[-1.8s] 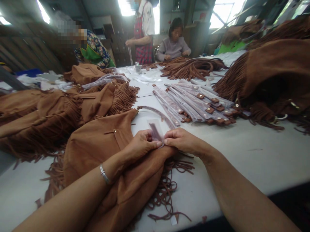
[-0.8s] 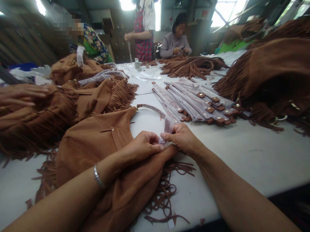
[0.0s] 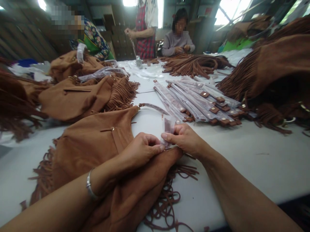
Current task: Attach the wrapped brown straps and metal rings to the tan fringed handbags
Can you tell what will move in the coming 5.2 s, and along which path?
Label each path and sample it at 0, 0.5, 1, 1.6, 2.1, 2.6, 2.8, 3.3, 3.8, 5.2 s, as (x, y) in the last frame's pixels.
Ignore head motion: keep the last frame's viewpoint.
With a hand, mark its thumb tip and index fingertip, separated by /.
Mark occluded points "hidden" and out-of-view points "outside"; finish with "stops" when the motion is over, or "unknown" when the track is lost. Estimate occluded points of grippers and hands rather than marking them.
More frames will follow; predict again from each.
tan fringed handbag: (110, 164) (112, 167) (110, 167) (110, 166) (109, 166) (111, 167) (110, 168) (111, 167) (110, 161) (115, 170)
short brown strap in plastic wrap: (167, 129) (168, 130) (166, 129) (164, 132) (166, 138) (165, 136) (165, 134) (160, 148) (165, 155) (159, 138)
left hand: (166, 147)/(163, 153) (164, 148)/(158, 153) (167, 148)/(163, 151) (162, 150)/(160, 151) (163, 153)/(162, 153) (163, 147)/(160, 151) (164, 145)/(157, 149) (159, 149)/(158, 148) (162, 149)/(158, 149) (168, 154)/(163, 157)
right hand: (162, 136)/(163, 140) (162, 134)/(169, 142) (163, 130)/(168, 139) (169, 149)/(170, 150) (175, 151)/(173, 153) unknown

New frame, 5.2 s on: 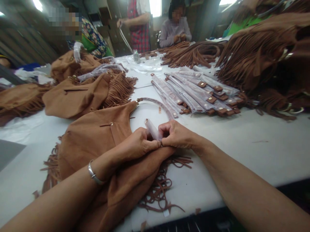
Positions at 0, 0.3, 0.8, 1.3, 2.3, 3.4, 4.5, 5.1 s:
tan fringed handbag: (111, 160) (112, 159) (111, 155) (111, 156) (109, 154) stops
short brown strap in plastic wrap: (153, 130) (152, 130) (149, 130) (149, 130) (146, 125) (147, 124) (150, 124) (151, 124)
left hand: (161, 144)/(157, 147) (162, 143)/(151, 147) (163, 141)/(160, 142) (160, 143)/(160, 141) (155, 134)/(152, 142) (158, 131)/(155, 140) (159, 130)/(152, 142) (159, 131)/(153, 142)
right hand: (162, 143)/(163, 141) (164, 141)/(162, 142) (162, 139)/(160, 140) (160, 141)/(160, 140) (159, 135)/(157, 125) (153, 136)/(160, 129) (156, 137)/(161, 139) (157, 136)/(161, 139)

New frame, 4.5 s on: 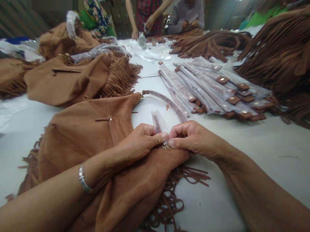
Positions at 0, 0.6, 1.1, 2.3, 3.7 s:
tan fringed handbag: (106, 159) (104, 160) (106, 163) (101, 164) (101, 165)
left hand: (172, 134)/(160, 147) (170, 135)/(161, 147) (166, 137)/(157, 146) stops

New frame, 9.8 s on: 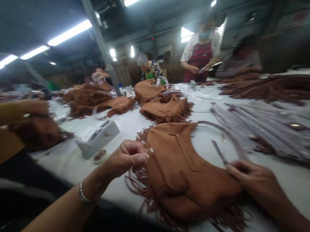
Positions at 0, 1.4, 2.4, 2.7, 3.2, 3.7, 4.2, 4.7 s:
tan fringed handbag: (183, 169) (192, 170) (185, 172) stops
short brown strap in plastic wrap: (220, 153) (220, 155) (217, 155) (213, 152) (214, 154) (214, 154) (214, 154) (219, 153)
small piece of clear tape: (149, 153) (227, 168) (225, 168) hidden hidden hidden hidden (224, 168)
left hand: (144, 159)/(138, 166) (243, 170)/(222, 173) (233, 170)/(223, 169) (228, 170)/(221, 168) (227, 169)/(221, 168) (226, 169)/(219, 168) (233, 168)/(220, 168) (223, 168)/(217, 170)
right hand: (224, 165)/(230, 172) (231, 172)/(232, 175) (230, 173)/(230, 176) (228, 173)/(231, 167) (230, 172)/(231, 169) (227, 172)/(226, 173) (230, 171)/(228, 172) (231, 169)/(231, 171)

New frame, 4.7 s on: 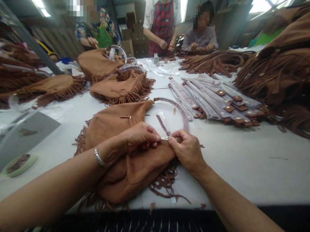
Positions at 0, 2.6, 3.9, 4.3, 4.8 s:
tan fringed handbag: (128, 151) (127, 144) (130, 146) (128, 147) (128, 145)
short brown strap in plastic wrap: (163, 125) (156, 130) (154, 132) (161, 135) hidden
small piece of clear tape: (164, 138) hidden (165, 132) hidden hidden
left hand: (162, 139)/(159, 141) (161, 167)/(157, 163) (170, 126)/(168, 128) (170, 129)/(169, 130) (164, 138)/(165, 140)

